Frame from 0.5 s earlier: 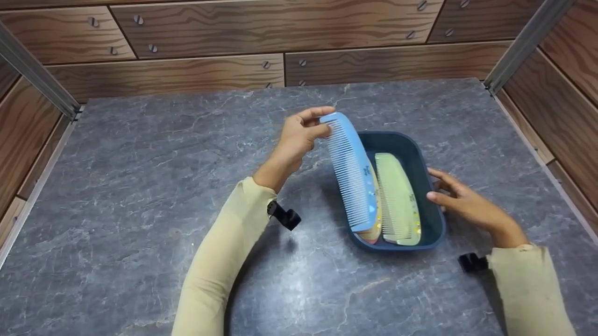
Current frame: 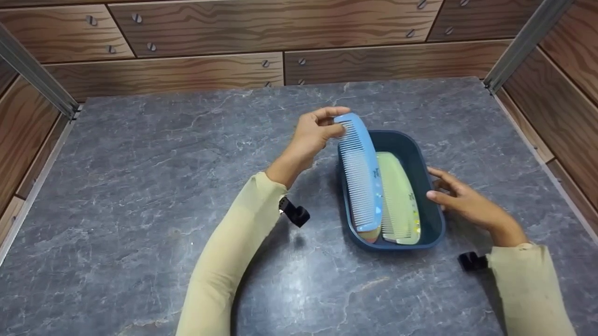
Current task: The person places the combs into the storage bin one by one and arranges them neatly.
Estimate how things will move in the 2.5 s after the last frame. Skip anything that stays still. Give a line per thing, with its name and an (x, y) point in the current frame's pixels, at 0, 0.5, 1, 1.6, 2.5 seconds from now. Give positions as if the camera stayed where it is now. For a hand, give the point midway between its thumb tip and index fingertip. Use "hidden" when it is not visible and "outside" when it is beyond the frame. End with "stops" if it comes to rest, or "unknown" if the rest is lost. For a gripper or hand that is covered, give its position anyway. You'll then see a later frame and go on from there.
blue plastic comb: (362, 172) (360, 177) (359, 180) (359, 182) (363, 193)
left hand: (353, 129) (359, 136) (358, 138) (356, 141) (354, 144)

